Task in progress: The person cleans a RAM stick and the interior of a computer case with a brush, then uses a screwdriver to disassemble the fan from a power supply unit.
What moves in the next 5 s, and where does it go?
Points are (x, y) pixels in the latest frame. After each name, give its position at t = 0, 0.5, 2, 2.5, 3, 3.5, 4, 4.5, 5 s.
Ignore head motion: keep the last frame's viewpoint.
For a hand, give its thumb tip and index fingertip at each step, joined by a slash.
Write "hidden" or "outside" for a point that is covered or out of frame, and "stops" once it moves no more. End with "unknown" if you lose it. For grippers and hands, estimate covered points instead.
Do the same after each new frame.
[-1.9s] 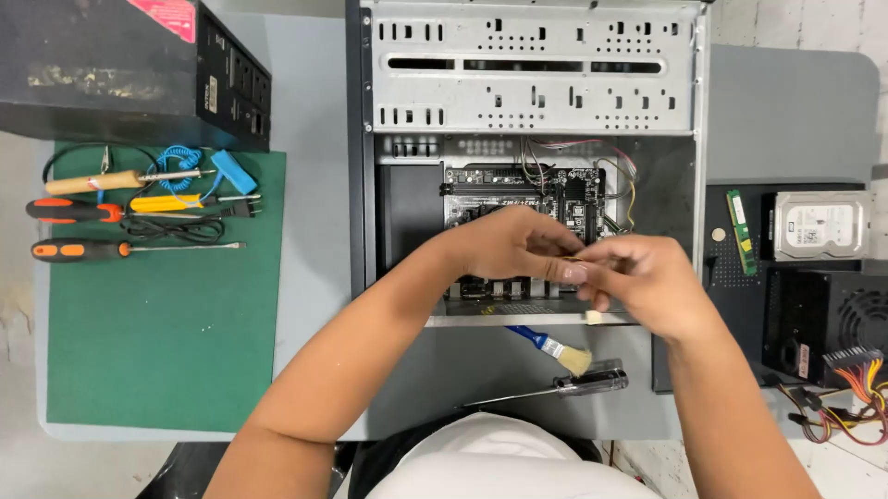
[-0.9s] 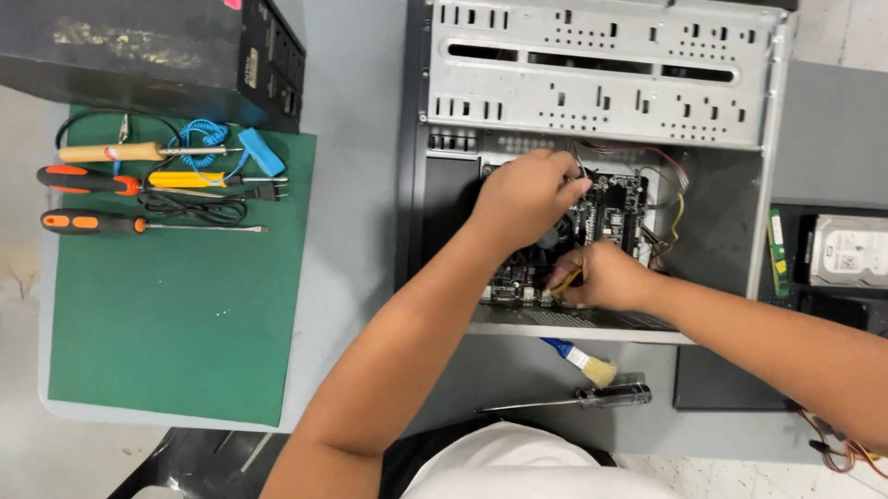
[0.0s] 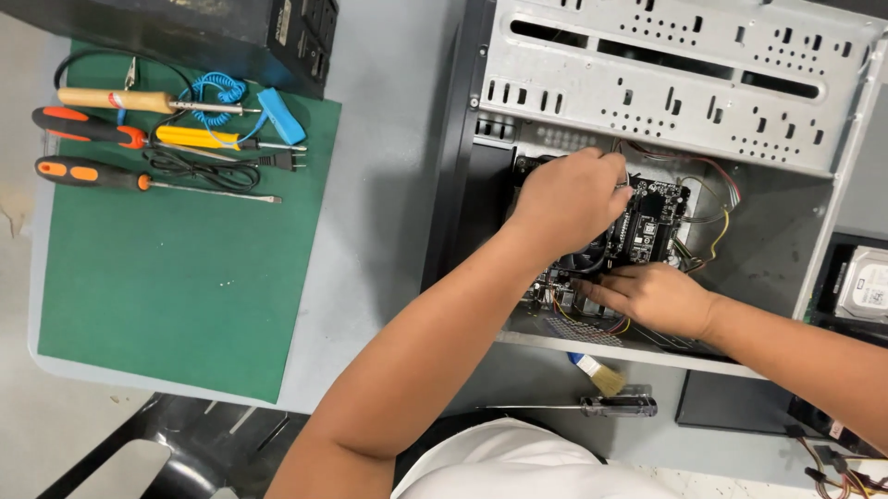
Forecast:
blue and yellow paintbrush: (581, 360) (581, 360) (581, 360) (581, 360) (581, 360) (580, 348) (636, 431) outside (815, 470)
open computer case: (652, 180) (652, 180) (652, 180) (652, 180) (652, 180) (654, 186) (657, 238) (635, 244) (635, 244)
bundle of thin multicolored case wires: (680, 157) (680, 157) (680, 157) (680, 157) (680, 157) (680, 157) (680, 157) (655, 192) (885, 468)
left hand: (624, 193)/(614, 186) (626, 199)/(612, 191) (617, 194)/(606, 193) (617, 202)/(606, 197) (621, 190)/(618, 171) (451, 306)/(437, 209) (466, 364)/(439, 281) (633, 206)/(585, 192) outside/(842, 476)
right hand: (601, 298)/(588, 288) (592, 295)/(587, 295) (578, 274)/(582, 276) (570, 284)/(575, 285) (580, 288)/(583, 285) (584, 382)/(576, 346) (634, 464)/(636, 429) outside (817, 492)/(826, 474)

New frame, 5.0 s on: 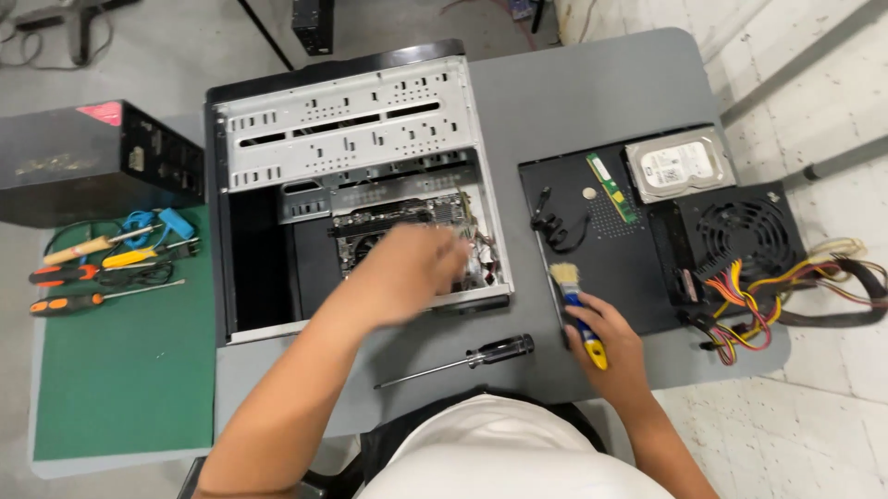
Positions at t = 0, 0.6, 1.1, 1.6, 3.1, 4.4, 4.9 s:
blue and yellow paintbrush: (580, 316) (567, 387) (636, 355) (638, 247) (551, 440) hidden hidden
green RAM stick: (610, 187) (610, 187) (610, 187) (603, 176) (415, 355) (296, 342) (291, 341)
bundle of thin multicolored case wires: (469, 249) (457, 242) (453, 264) (434, 299) stops
left hand: (459, 251)/(456, 269) (461, 259)/(472, 266) (448, 321)/(441, 275) (534, 339)/(543, 320) (381, 370)/(415, 371) (254, 354)/(293, 326) (242, 352)/(280, 324)
right hand: (568, 327)/(565, 308) (565, 422)/(550, 426) (615, 338)/(620, 362) (631, 223)/(641, 213) outside/(485, 454) unknown

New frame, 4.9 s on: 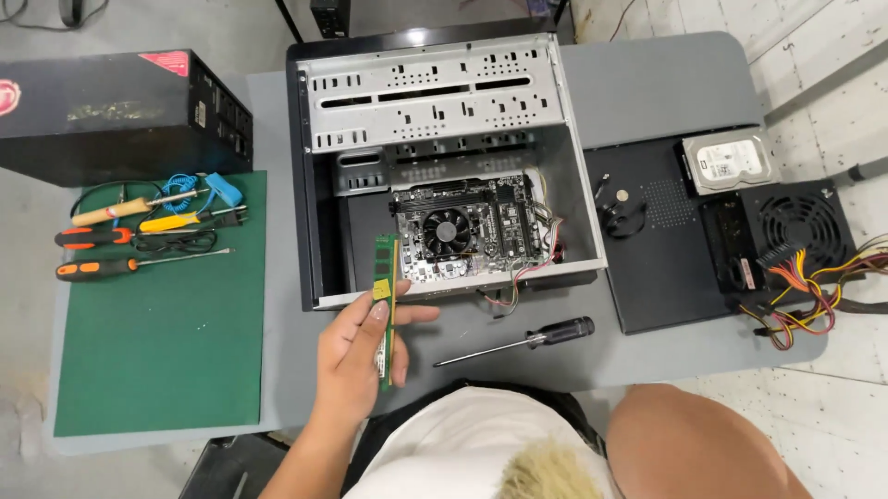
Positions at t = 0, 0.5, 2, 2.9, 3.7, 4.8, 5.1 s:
blue and yellow paintbrush: hidden hidden (584, 254) (585, 207) (595, 201) (623, 188) (622, 187)
green RAM stick: (384, 310) (411, 250) (443, 269) (447, 196) (457, 205) (444, 204) (441, 204)
left hand: (380, 309)/(407, 286) (409, 251)/(436, 236) (440, 252)/(467, 256) (435, 203)/(436, 201) (439, 210)/(437, 210) (430, 198)/(430, 205) (416, 194)/(420, 196)

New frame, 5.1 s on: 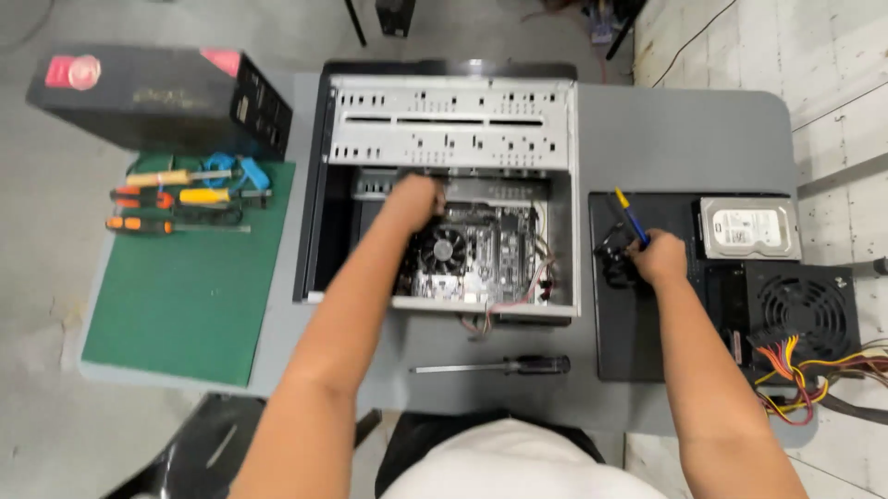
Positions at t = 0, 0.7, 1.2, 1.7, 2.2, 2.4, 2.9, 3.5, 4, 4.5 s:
blue and yellow paintbrush: (640, 233) (464, 237) (468, 265) (497, 254) (586, 244) (594, 244) (597, 246) (658, 261) (815, 384) outside
open computer case: (444, 191) (444, 191) (444, 191) (444, 191) (444, 191) (444, 191) (444, 191) (444, 191) (459, 183) (477, 163)
left hand: (432, 205)/(436, 207) (323, 216)/(328, 212) (320, 208)/(324, 204) (383, 223)/(385, 218) (493, 267)/(496, 274) (493, 272)/(492, 281) (508, 249)/(509, 252) (510, 251)/(511, 251) (514, 287)/(496, 284) (538, 246)/(527, 251)
right hand: (635, 253)/(640, 250) (474, 255)/(477, 251) (469, 268)/(473, 264) (486, 261)/(487, 255) (561, 225)/(550, 219) (571, 226)/(558, 220) (573, 224)/(561, 221) (649, 240)/(618, 244) (796, 395)/(829, 367) outside

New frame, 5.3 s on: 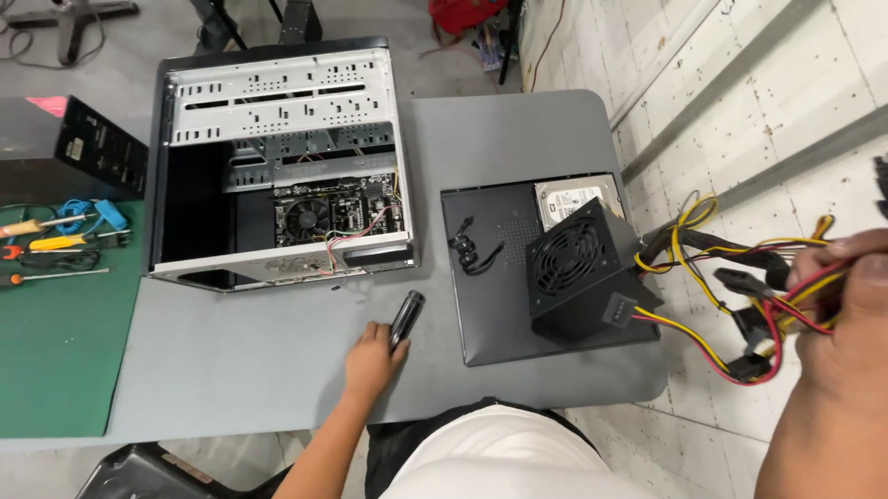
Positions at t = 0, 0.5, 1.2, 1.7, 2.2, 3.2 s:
blue and yellow paintbrush: (739, 327) (728, 299) (115, 391) (125, 404) (295, 426) (257, 468)
black power supply unit with cables: (590, 277) (566, 296) (322, 370) (250, 358) (301, 361) (282, 351)
screwdriver with clear black handle: (393, 341) (438, 309) (352, 332) stops
left hand: (406, 342)/(388, 334) (441, 296)/(416, 274) (273, 363)/(334, 358) (222, 374)/(227, 358) (234, 335)/(231, 326) (269, 394)/(289, 373)
right hand: (869, 259)/(834, 257) (828, 229)/(794, 228) (44, 370)/(143, 335) (61, 396)/(117, 388) (284, 418)/(285, 401) (217, 396)/(237, 401)

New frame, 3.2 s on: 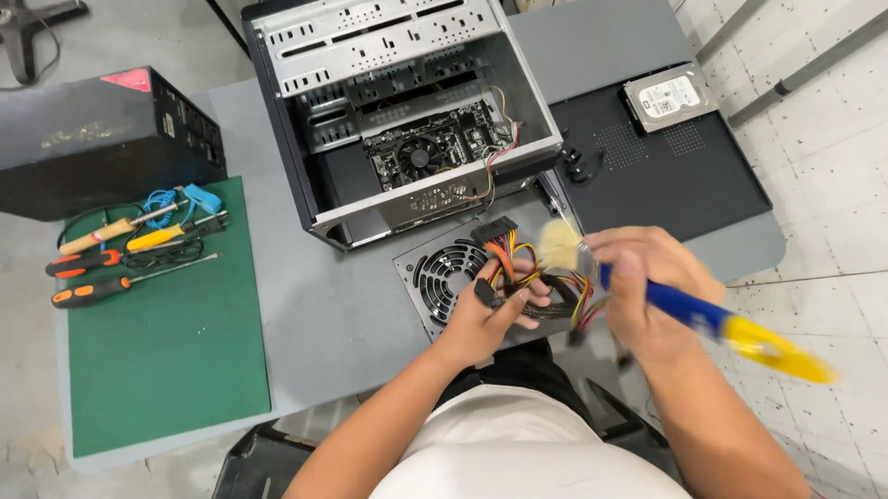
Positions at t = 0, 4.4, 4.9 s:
blue and yellow paintbrush: (680, 305) (488, 214) (488, 214)
black power supply unit with cables: (458, 284) (438, 262) (438, 262)
screwdriver with clear black handle: (558, 198) (506, 190) (527, 181)
right hand: (604, 255)/(586, 272) (479, 199)/(498, 177) (516, 171)/(529, 160)

